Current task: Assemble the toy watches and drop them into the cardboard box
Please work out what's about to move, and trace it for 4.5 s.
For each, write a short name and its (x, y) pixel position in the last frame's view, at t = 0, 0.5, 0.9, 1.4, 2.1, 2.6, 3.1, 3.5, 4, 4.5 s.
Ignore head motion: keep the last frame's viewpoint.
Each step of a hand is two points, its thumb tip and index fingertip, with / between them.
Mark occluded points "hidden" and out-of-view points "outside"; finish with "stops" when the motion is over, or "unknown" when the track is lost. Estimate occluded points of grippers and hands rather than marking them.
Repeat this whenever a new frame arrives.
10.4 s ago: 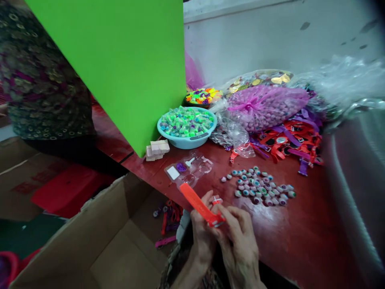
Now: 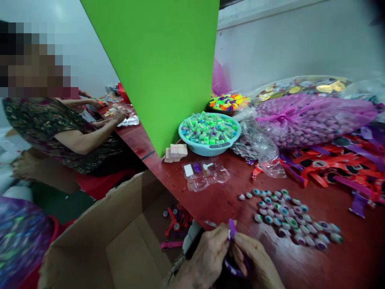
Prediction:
purple toy watch: (233, 247) (223, 244) (223, 243) (216, 246) (214, 245) (211, 242) (208, 253) (221, 246) (205, 265) (184, 255)
left hand: (232, 239)/(243, 227) (219, 229)/(225, 216) (218, 236)/(224, 216) (214, 234)/(219, 221) (206, 221)/(217, 225) (209, 225)/(220, 229) (204, 227)/(206, 235) (219, 253)/(216, 271) (215, 264)/(207, 281) (192, 257)/(187, 275)
right hand: (235, 234)/(241, 265) (227, 236)/(231, 267) (227, 237)/(233, 269) (219, 241)/(223, 271) (214, 241)/(216, 269) (210, 239)/(204, 241) (215, 236)/(211, 228) (224, 228)/(222, 226) unknown

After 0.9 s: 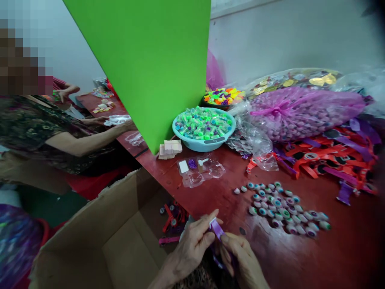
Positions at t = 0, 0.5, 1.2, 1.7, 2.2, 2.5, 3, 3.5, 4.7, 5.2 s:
purple toy watch: (218, 239) (211, 242) (209, 241) (206, 238) (204, 249) (217, 242) (201, 260) (179, 253) hidden hidden
left hand: (214, 232)/(220, 212) (209, 231)/(215, 217) (202, 217)/(213, 221) (204, 222)/(215, 225) (199, 224)/(202, 231) (215, 249)/(212, 267) (211, 259)/(203, 276) (188, 254)/(184, 272) (153, 144)/(150, 142) (151, 146)/(148, 144)
right hand: (222, 233)/(229, 264) (215, 237)/(219, 266) (210, 238)/(212, 264) (206, 235)/(200, 238) (210, 232)/(207, 224) (220, 223)/(217, 221) unknown

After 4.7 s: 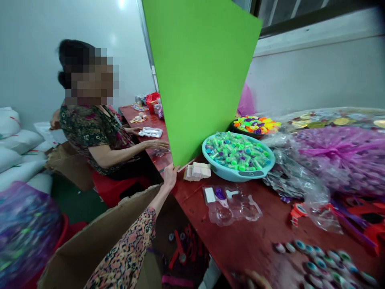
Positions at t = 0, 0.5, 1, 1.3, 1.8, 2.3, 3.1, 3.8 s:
orange toy watch: (306, 211) (306, 211) (306, 211) (306, 211) (311, 204) (382, 250) (290, 282) outside
left hand: (184, 163)/(180, 160) (179, 163)/(176, 160) (177, 184)/(173, 180) (235, 239)/(234, 237) (339, 223)/(333, 220) (320, 227)/(328, 231) (268, 231)/(261, 218) outside

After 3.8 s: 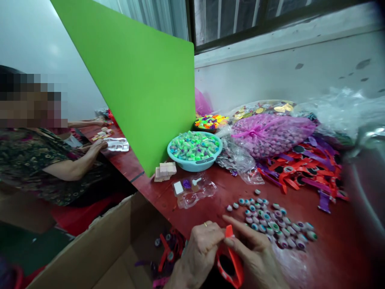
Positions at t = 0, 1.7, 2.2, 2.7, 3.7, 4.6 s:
purple toy watch: hidden hidden (265, 169) (275, 178) (230, 245) (216, 251)
right hand: (224, 238)/(223, 220) (264, 179)/(260, 176) (265, 167)/(268, 166) (298, 193)/(295, 197) (241, 234)/(244, 215) (234, 260)/(220, 227)

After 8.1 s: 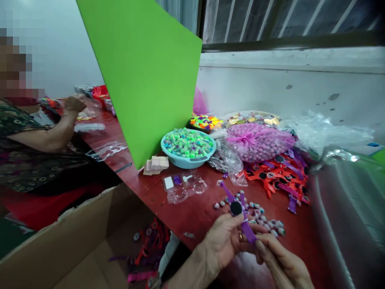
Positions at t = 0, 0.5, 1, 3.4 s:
purple toy watch: (247, 229) (225, 221) (206, 214) (204, 237)
purple toy watch: (236, 209) (229, 205) (222, 201) (299, 239)

